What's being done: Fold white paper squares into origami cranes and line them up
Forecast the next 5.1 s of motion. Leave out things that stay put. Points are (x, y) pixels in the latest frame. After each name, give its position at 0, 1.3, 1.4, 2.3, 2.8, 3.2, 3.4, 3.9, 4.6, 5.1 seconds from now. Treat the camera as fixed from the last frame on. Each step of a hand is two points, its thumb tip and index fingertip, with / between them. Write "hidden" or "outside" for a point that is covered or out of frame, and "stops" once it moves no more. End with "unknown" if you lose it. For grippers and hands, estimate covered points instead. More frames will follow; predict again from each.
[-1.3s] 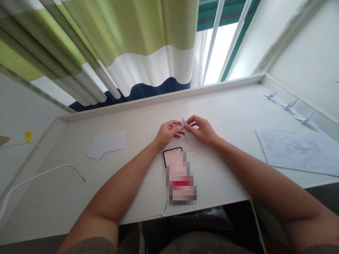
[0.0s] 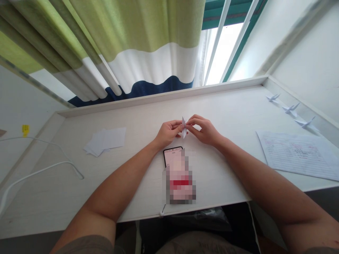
left hand: (188, 125)/(187, 123) (188, 126)/(183, 125) (187, 126)/(183, 126) (187, 126)/(180, 124) (188, 126)/(182, 125) (186, 125)/(180, 124) (187, 125)/(181, 124) (187, 126)/(181, 120) (186, 122)/(183, 123) (189, 127)/(184, 125)

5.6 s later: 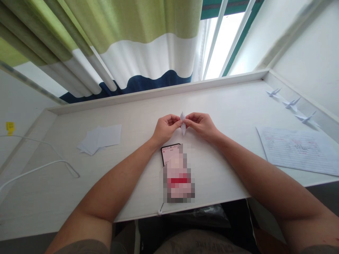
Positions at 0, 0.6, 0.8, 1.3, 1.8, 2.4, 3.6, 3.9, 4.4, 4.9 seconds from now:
white origami paper crane: (183, 123) (181, 119) (180, 119) (180, 121) (182, 119) stops
left hand: (186, 121)/(181, 122) (183, 118)/(183, 117) (181, 117)/(180, 117) (182, 119)/(180, 119) (185, 121)/(183, 120) (187, 120)/(183, 119) (185, 117)/(180, 120) (185, 118)/(182, 118) (188, 122)/(183, 118) (182, 114)/(181, 118)
right hand: (182, 120)/(184, 123) (182, 119)/(179, 120) (185, 122)/(176, 119) (183, 125)/(178, 124) (183, 123)/(184, 124) (181, 119)/(184, 121) (180, 120)/(181, 122) (182, 118)/(183, 117) (183, 121)/(180, 118) (184, 120)/(185, 123)

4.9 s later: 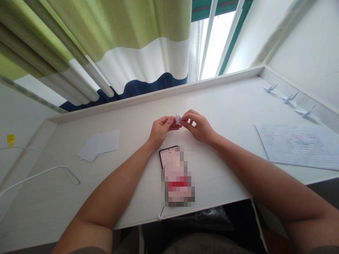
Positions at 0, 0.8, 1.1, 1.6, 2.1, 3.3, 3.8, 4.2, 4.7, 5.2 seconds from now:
left hand: (177, 117)/(178, 120) (181, 121)/(179, 121) stops
right hand: (180, 122)/(181, 125) (176, 123)/(182, 126) (176, 122)/(183, 124) (178, 122)/(179, 123) (179, 121)/(182, 124) (180, 120)/(183, 116) (180, 121)/(184, 114) (179, 123)/(182, 118) (178, 123)/(181, 117) (179, 120)/(179, 123)

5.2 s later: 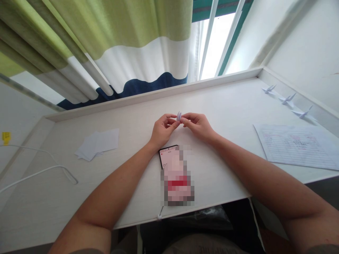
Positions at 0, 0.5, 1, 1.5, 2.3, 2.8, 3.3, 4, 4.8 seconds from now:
right hand: (179, 119)/(178, 122) (181, 117)/(184, 112) (179, 120)/(180, 120) (186, 113)/(182, 114) (180, 121)/(179, 122) (179, 124)/(179, 123) (180, 121)/(182, 119) (179, 122)/(181, 120) (179, 120)/(179, 120)

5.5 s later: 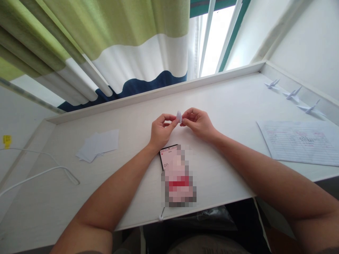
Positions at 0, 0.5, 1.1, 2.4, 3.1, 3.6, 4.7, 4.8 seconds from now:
right hand: (178, 120)/(184, 119) (178, 122)/(182, 120) (178, 122)/(180, 121) (180, 121)/(180, 121) (177, 124)/(179, 122) (175, 127)/(179, 124) (176, 125)/(181, 122) (178, 122)/(181, 121)

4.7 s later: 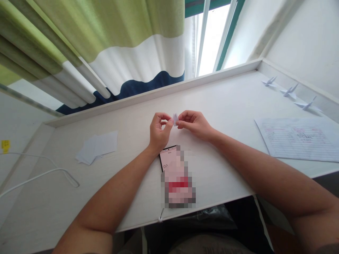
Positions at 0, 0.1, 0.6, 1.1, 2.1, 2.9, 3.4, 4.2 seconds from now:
left hand: (173, 119)/(169, 119) (175, 121)/(172, 122) (177, 120)/(175, 120) (178, 120)/(176, 118) (179, 121)/(176, 119) (177, 118)/(171, 117) (178, 119)/(173, 119) (178, 120)/(175, 121)

